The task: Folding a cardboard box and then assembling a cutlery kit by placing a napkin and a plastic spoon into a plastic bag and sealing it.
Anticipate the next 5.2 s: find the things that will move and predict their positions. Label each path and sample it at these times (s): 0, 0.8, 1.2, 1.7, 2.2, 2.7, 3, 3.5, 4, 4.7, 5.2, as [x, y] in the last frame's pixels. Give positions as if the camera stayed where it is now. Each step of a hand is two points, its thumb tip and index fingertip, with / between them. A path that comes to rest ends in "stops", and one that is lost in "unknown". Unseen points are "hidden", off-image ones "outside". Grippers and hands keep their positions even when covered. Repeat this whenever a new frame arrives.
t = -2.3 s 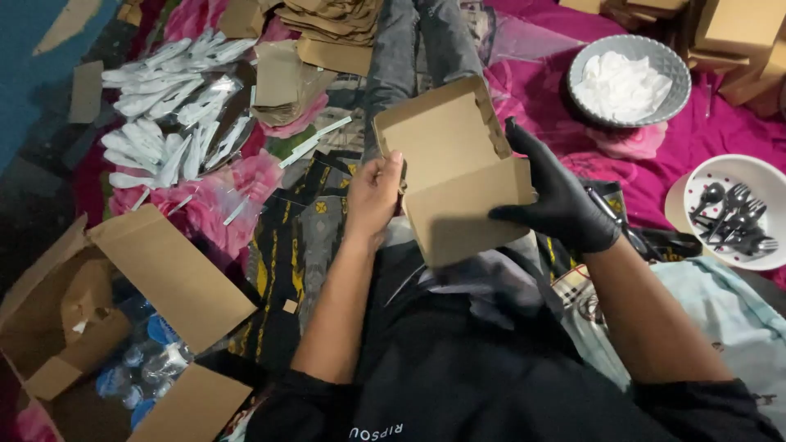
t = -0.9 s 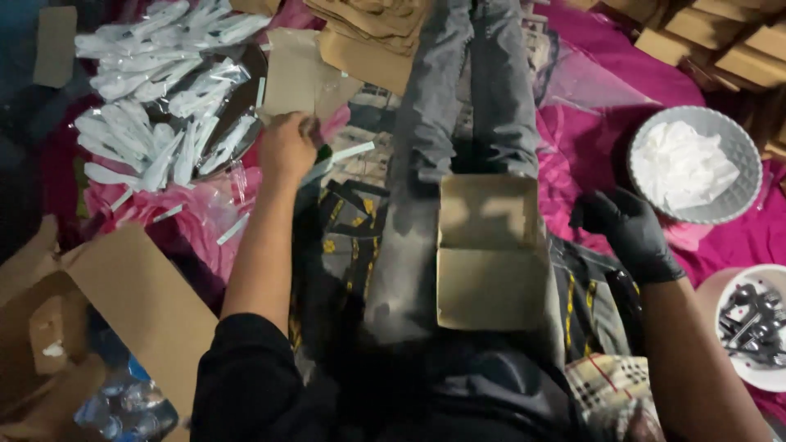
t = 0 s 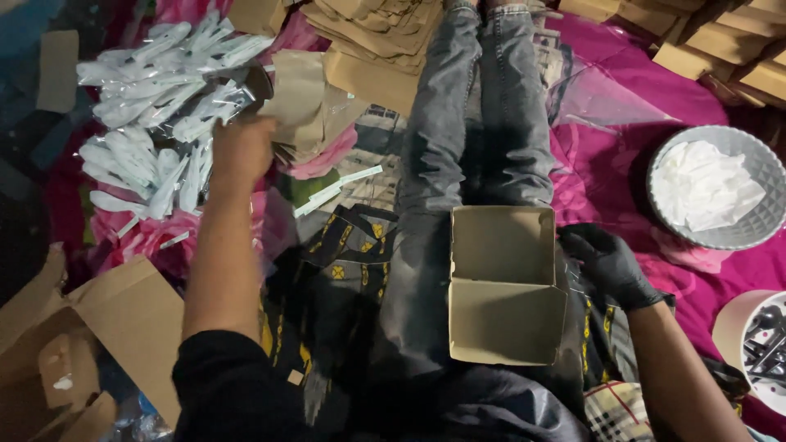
glossy brown paper liner sheet: [297, 96] [569, 240] [540, 288] [525, 247] [521, 242] [508, 241] stops
left hand: [264, 137]/[275, 131] [477, 240]/[491, 246] [460, 299]/[468, 296] [462, 254]/[455, 251] [464, 260]/[457, 257] [463, 262]/[460, 264] [433, 259]/[447, 261] [449, 261]/[451, 263] [451, 259]/[448, 263] [448, 266]/[442, 261] [424, 223]/[444, 205]
right hand: [560, 234]/[561, 229] [688, 189]/[602, 188] [592, 294]/[601, 282] [560, 235]/[578, 236] [562, 227]/[584, 217] [495, 230]/[476, 210] [520, 203]/[502, 193] [562, 223]/[538, 226] [559, 217]/[539, 213] [547, 266]/[521, 233] [593, 244]/[577, 224]

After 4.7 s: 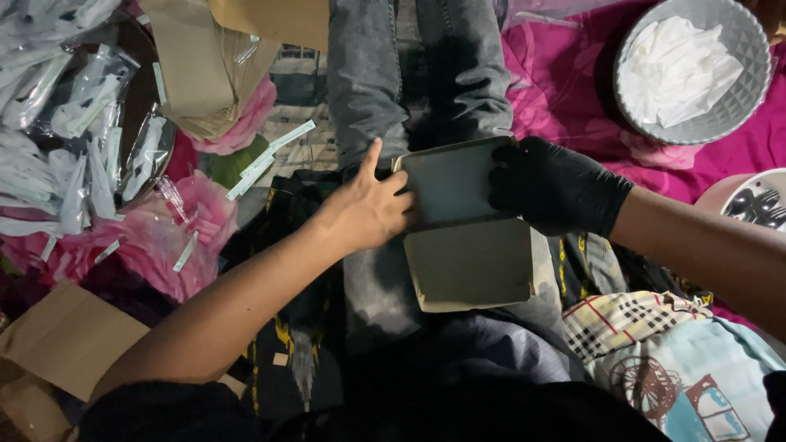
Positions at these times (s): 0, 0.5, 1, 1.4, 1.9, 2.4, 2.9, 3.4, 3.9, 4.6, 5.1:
brown cardboard clamshell box: [463, 223] [463, 228] [471, 217] [387, 154] [217, 126] [269, 236] stops
glossy brown paper liner sheet: [456, 184] [455, 185] [462, 175] [367, 112] [205, 86] [262, 204] stops
white paper napkin: hidden hidden hidden hidden hidden hidden hidden [665, 73] [669, 81] [710, 78] [611, 117]
left hand: [407, 220]/[400, 216] [361, 185]/[380, 158] [412, 193]/[406, 185] [316, 144]/[300, 142] [151, 103]/[145, 81] [230, 207]/[206, 190] [266, 169]/[250, 154] [415, 177]/[408, 134] [414, 178]/[405, 137] [613, 129]/[608, 83] [587, 110]/[600, 87]
right hand: [510, 205]/[476, 173] [557, 172]/[536, 151] [513, 184]/[521, 153] [436, 102]/[443, 74] [499, 140]/[490, 124] [544, 171]/[538, 150] [711, 135]/[703, 140] [645, 93]/[663, 80] [694, 89]/[697, 86] [725, 87]/[757, 83] [660, 129]/[686, 84]

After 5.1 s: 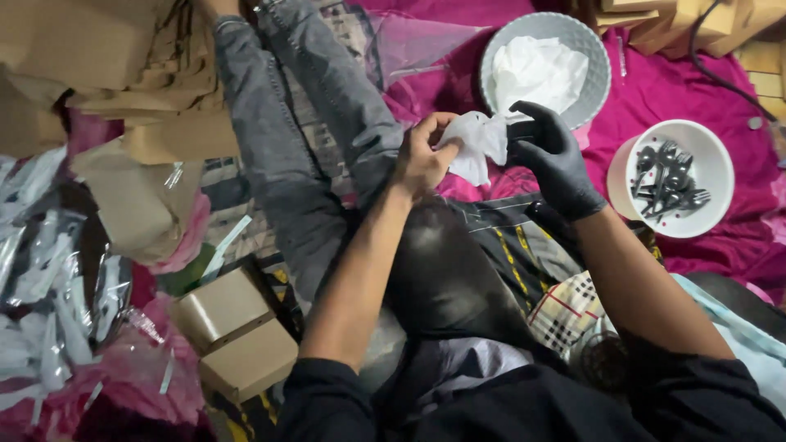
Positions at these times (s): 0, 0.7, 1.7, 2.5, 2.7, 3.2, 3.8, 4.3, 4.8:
white paper napkin: [475, 142] [571, 66] [549, 88] [440, 226] [408, 223] [439, 251] [456, 277] [447, 275] [441, 273]
left hand: [457, 141]/[460, 121] [463, 197]/[464, 165] [460, 196]/[459, 165] [425, 236]/[422, 222] [397, 236]/[392, 214] [413, 252]/[408, 250] [425, 277]/[412, 265] [415, 280]/[396, 263] [410, 285]/[397, 271]
right hand: [511, 142]/[516, 102] [585, 55]/[595, 47] [562, 95]/[570, 81] [459, 242]/[436, 174] [427, 222]/[425, 192] [471, 237]/[456, 215] [487, 273]/[474, 233] [489, 262]/[480, 224] [478, 253]/[477, 221]

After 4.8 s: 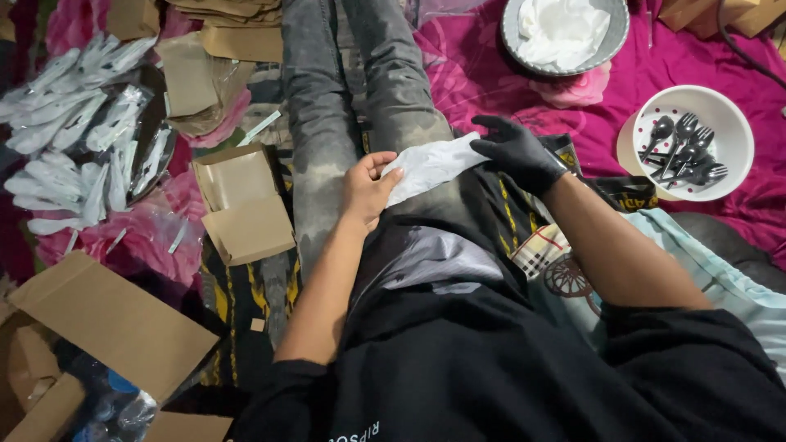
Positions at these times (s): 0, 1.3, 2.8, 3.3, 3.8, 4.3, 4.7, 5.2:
left hand: [401, 169]/[392, 157] [404, 158]/[395, 153] [404, 184]/[395, 164] [402, 192]/[395, 163] [407, 191]/[402, 162] [409, 197]/[423, 155] [409, 193]/[410, 171] [410, 195]/[406, 140]
right hand: [469, 147]/[475, 123] [479, 149]/[479, 124] [473, 151]/[475, 138] [471, 155]/[477, 126] [466, 147]/[461, 138] [463, 155]/[456, 141] [489, 164]/[488, 150] [452, 157]/[435, 128]

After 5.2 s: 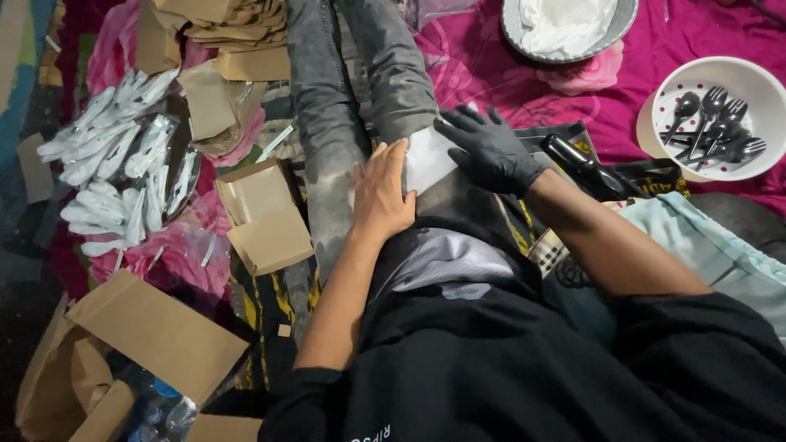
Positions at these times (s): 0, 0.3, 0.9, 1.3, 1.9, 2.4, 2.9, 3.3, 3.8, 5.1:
black plastic spork: hidden hidden hidden hidden hidden hidden hidden hidden [722, 119] [452, 134]
left hand: [414, 194]/[404, 140] [413, 193]/[408, 152] [414, 194]/[412, 132] [413, 189]/[391, 129] [430, 193]/[446, 127] [463, 179]/[455, 134] [465, 180]/[466, 142] [463, 182]/[473, 146] [469, 184]/[476, 153] [464, 185]/[472, 159]
right hand: [453, 153]/[433, 125] [463, 160]/[451, 125] [459, 159]/[453, 137] [461, 160]/[458, 137] [457, 158]/[455, 133] [596, 64]/[586, 60] [693, 126]/[710, 118] [696, 143]/[714, 131] [671, 142]/[711, 131] [467, 148]/[464, 133]

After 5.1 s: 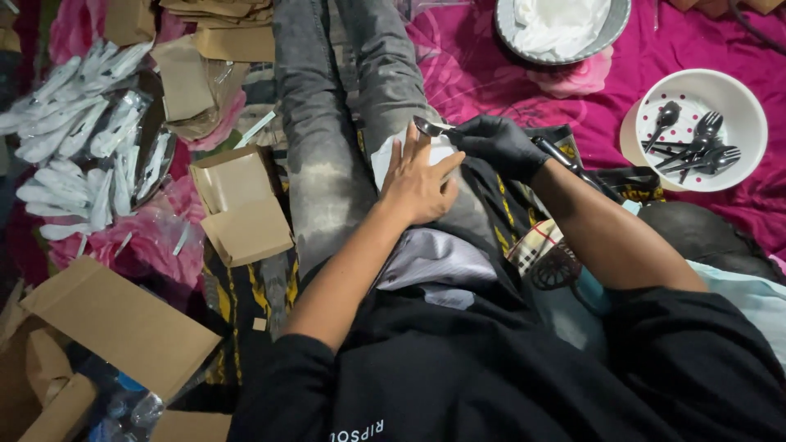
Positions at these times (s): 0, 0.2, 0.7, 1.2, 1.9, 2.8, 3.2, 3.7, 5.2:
white paper napkin: [415, 155] [415, 155] [420, 152] [424, 152] [424, 146] [431, 140] [433, 140] [429, 141] [423, 136]
left hand: [453, 184]/[462, 157] [456, 191]/[459, 161] [407, 179]/[399, 154] [384, 162]/[358, 154] [380, 164]/[359, 152] [391, 138]/[384, 123] [401, 148]/[394, 128] [405, 151]/[375, 141] [385, 152]/[369, 136]
right hand: [456, 145]/[454, 130] [460, 148]/[457, 131] [459, 147]/[453, 136] [464, 133]/[456, 129] [463, 124]/[455, 124] [464, 123]/[454, 130] [464, 125]/[453, 129] [463, 125]/[453, 129] [451, 117]/[453, 113]

